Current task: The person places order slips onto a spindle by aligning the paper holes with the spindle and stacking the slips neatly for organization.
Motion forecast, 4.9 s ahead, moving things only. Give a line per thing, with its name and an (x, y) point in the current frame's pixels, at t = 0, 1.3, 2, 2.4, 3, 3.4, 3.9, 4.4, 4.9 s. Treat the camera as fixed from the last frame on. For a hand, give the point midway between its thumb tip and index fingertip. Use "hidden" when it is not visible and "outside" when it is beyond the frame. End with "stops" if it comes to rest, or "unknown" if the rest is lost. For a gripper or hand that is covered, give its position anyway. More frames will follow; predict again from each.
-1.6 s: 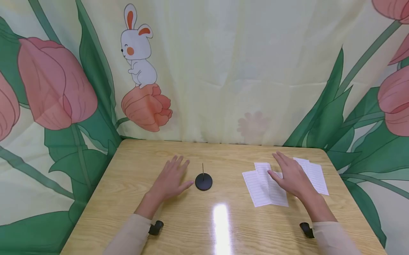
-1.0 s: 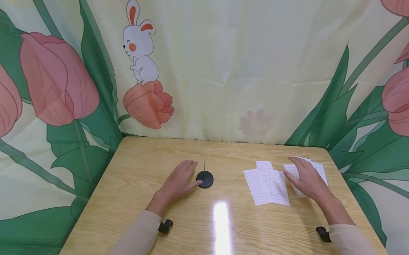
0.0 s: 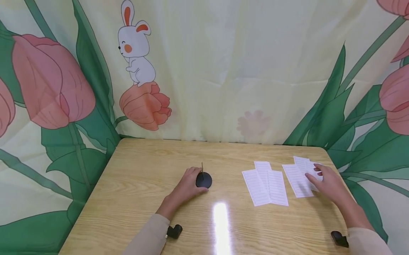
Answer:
white order slip: (315, 174) (316, 176) (315, 174) (312, 174) (314, 172) (310, 164) (293, 155) (273, 149) (252, 147)
left hand: (208, 180) (208, 181) (208, 181) (208, 181) (208, 181) (207, 174) (202, 159) (210, 150) (218, 142)
right hand: (314, 172) (327, 186) (325, 186) (325, 182) (330, 173) (323, 166) (305, 156) (288, 150) (269, 147)

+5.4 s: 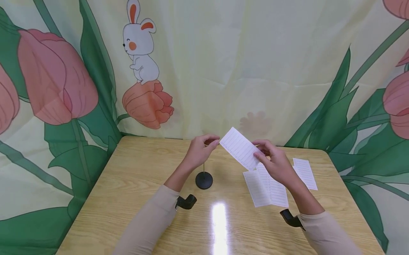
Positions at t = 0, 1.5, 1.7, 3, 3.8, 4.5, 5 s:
white order slip: (241, 149) (224, 163) (223, 164) (223, 165) (222, 171) (220, 180) (220, 183)
left hand: (222, 140) (206, 157) (206, 158) (206, 159) (206, 164) (207, 170) (207, 172)
right hand: (256, 149) (235, 163) (235, 162) (235, 164) (234, 172) (232, 182) (232, 185)

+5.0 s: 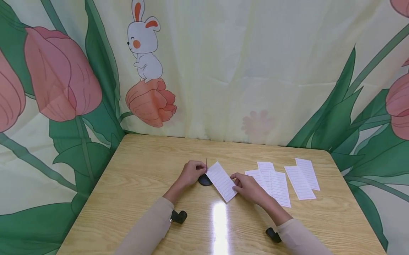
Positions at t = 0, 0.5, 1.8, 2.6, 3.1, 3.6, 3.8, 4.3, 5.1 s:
right hand: (234, 184) (234, 186) (270, 179) (301, 180) (315, 177) (319, 179) stops

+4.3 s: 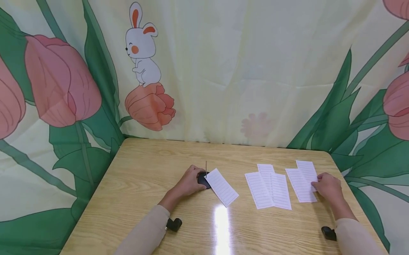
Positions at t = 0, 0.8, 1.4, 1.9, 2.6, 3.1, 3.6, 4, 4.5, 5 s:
white order slip: (308, 176) (311, 176) (313, 172) (317, 165) (302, 165) (291, 164) (281, 162) (268, 162) (255, 161) (246, 160)
left hand: (208, 180) (208, 181) (208, 180) (208, 180) (208, 175) (207, 163) (210, 154) (216, 150) (226, 150) (228, 153)
right hand: (321, 182) (322, 182) (328, 175) (332, 169) (316, 167) (305, 165) (294, 162) (281, 162) (269, 159) (259, 158)

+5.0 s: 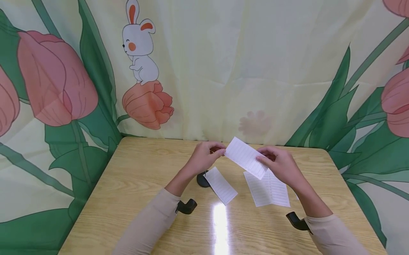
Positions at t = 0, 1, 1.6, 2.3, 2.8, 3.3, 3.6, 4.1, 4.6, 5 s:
white order slip: (247, 158) (231, 158) (225, 163) (224, 164) (224, 166) (222, 172) (222, 175) (221, 180) (221, 183) (221, 185)
left hand: (228, 151) (213, 153) (208, 157) (207, 158) (207, 160) (208, 161) (208, 163) (208, 168) (208, 172) (208, 173)
right hand: (258, 157) (241, 157) (235, 162) (234, 164) (234, 166) (234, 173) (233, 177) (233, 182) (232, 186) (232, 187)

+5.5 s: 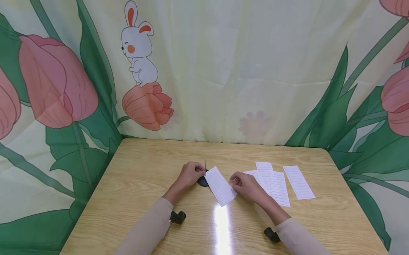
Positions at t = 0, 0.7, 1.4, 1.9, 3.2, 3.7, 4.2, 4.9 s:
white order slip: (299, 182) (299, 182) (299, 182) (299, 182) (297, 181) (298, 183) (299, 179) (295, 171)
right hand: (235, 184) (258, 178) (285, 178) (305, 180) (310, 188) (312, 184) (314, 179) (308, 171)

